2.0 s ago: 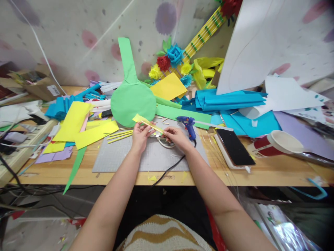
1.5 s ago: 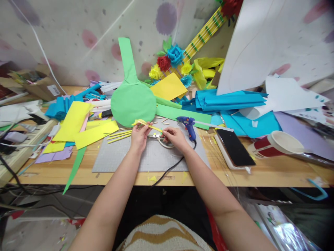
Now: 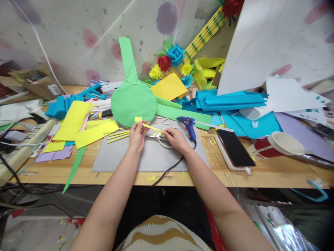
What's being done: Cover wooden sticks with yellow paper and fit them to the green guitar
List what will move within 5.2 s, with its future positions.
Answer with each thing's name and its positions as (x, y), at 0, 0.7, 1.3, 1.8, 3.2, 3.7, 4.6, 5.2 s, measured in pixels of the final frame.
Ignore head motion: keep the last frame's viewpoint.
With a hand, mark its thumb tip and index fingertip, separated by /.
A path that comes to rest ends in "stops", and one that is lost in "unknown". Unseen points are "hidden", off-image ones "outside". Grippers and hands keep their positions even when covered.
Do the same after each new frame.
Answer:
narrow yellow paper strip: (148, 125) (148, 127) (151, 118) (89, 131) stops
wooden stick: (152, 128) (152, 127) (164, 117) (162, 119) (159, 127) hidden hidden hidden
folded yellow paper sheet: (96, 133) (96, 133) (96, 133) (96, 133) (68, 97) (137, 128) (150, 138) (148, 136)
left hand: (142, 121)/(141, 124) (136, 120)/(132, 121) (136, 115)/(134, 113) (98, 97)/(104, 105) (68, 88)/(61, 83) (139, 114)/(139, 112) (150, 129)/(151, 126) (148, 128)/(147, 125)
right hand: (163, 133)/(163, 136) (165, 131)/(162, 132) (181, 123)/(176, 122) (177, 124)/(173, 125) (170, 129)/(168, 127) (152, 127)/(154, 119) (147, 134)/(150, 122) (157, 125)/(156, 118)

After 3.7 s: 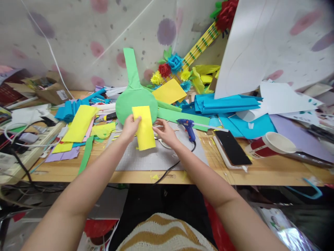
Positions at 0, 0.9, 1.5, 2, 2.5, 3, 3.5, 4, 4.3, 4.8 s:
folded yellow paper sheet: (144, 128) (154, 138) (152, 136) (136, 133) (125, 131) (126, 127) (130, 130) (130, 130) (130, 130) (133, 131)
left hand: (142, 117)/(142, 115) (153, 131)/(153, 128) (151, 130)/(150, 127) (135, 127)/(133, 122) (125, 122)/(121, 119) (123, 120)/(119, 118) (127, 123)/(124, 120) (128, 124)/(124, 120) (128, 124)/(124, 120) (131, 125)/(127, 121)
right hand: (154, 128)/(156, 122) (150, 135)/(153, 124) (159, 127)/(158, 120) (167, 138)/(164, 134) (177, 144)/(176, 140) (168, 147)/(170, 148) (162, 143)/(163, 147) (162, 142)/(164, 146) stops

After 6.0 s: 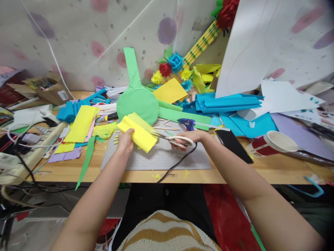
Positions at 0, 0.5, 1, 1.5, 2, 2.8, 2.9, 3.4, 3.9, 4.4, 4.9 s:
white-handled scissors: (170, 139) (168, 135) (165, 134) (162, 132) (162, 133) (161, 132) (161, 132) (161, 132) (163, 135) (154, 134) (154, 133)
left hand: (134, 129)/(132, 124) (136, 126)/(132, 122) (137, 129)/(134, 125) (138, 129)/(134, 125) (138, 130)/(134, 126) stops
right hand: (175, 141)/(173, 149) (175, 134)/(166, 147) unknown

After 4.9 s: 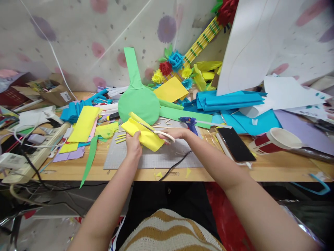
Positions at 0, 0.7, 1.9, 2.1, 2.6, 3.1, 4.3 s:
folded yellow paper sheet: (142, 133) (143, 133) (146, 136) (146, 137) (114, 131) (92, 124) (96, 130)
white-handled scissors: (156, 132) (155, 131) (151, 127) (151, 127) (162, 132) (170, 139) (174, 148)
thin yellow paper rectangle: hidden hidden hidden hidden (141, 128) (141, 128) (130, 127)
left hand: (141, 131)/(136, 127) (141, 131)/(136, 126) (143, 132)/(139, 125) (142, 132)/(138, 125) (112, 127)/(105, 124) (107, 122)/(98, 115) (112, 126)/(110, 126)
right hand: (157, 137)/(159, 142) (156, 137)/(162, 138) (150, 133)/(152, 136) (150, 133)/(154, 136) (159, 138)/(163, 137) (175, 142)/(174, 137) (165, 127)/(163, 126)

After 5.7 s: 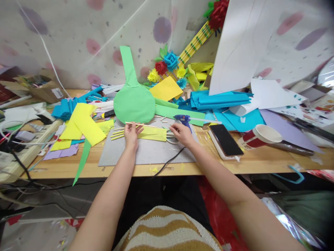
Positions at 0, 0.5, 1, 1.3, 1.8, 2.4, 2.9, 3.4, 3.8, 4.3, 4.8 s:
wooden stick: (139, 125) (145, 131) (141, 132) (141, 130) (142, 130) (143, 130) (144, 131) (145, 132) stops
blue hot glue gun: (184, 121) (183, 120) (170, 126) (166, 131) (163, 133) (163, 133) (163, 132) (163, 130) (164, 129) (165, 127) (166, 125)
left hand: (135, 121)/(134, 124) (142, 124)/(141, 127) (139, 123)/(139, 126) (140, 121)/(140, 124) (141, 121)/(141, 124) (142, 121)/(142, 124) (144, 121)/(144, 124) (146, 122)/(146, 126) (147, 123)/(147, 126) (148, 124)/(148, 127) (150, 125)/(149, 128)
right hand: (170, 128)/(170, 130) (180, 124)/(184, 126) (170, 131)/(171, 134) (166, 137)/(170, 140) (164, 139)/(168, 141) (164, 139)/(169, 141) (163, 138)/(166, 138) (163, 136)/(169, 138) (163, 134)/(168, 136) (163, 132)/(168, 135) (165, 130)/(165, 131)

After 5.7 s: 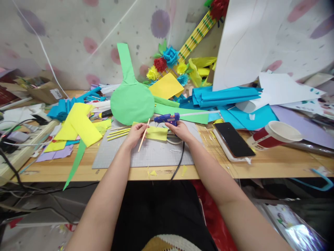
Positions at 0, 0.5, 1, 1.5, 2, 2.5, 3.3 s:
wooden stick: (144, 135) (145, 135) (141, 128) (137, 126) (139, 128) (137, 128) (145, 130)
thin yellow paper rectangle: (154, 133) (154, 133) (154, 133) (154, 133) (150, 132) (152, 124) (151, 127)
blue hot glue gun: (169, 119) (170, 117) (184, 117) (185, 120) stops
left hand: (148, 124)/(148, 127) (148, 125)/(149, 128) (138, 118)/(140, 120) (134, 117)/(135, 121) (136, 118)/(137, 121) (132, 118)/(134, 121) (144, 122)/(142, 125)
right hand: (166, 123)/(167, 125) (167, 122)/(168, 124) (180, 120)/(184, 120) (185, 128)/(193, 124) (152, 128)/(154, 122) (159, 124)/(163, 124) (155, 128)/(161, 128)

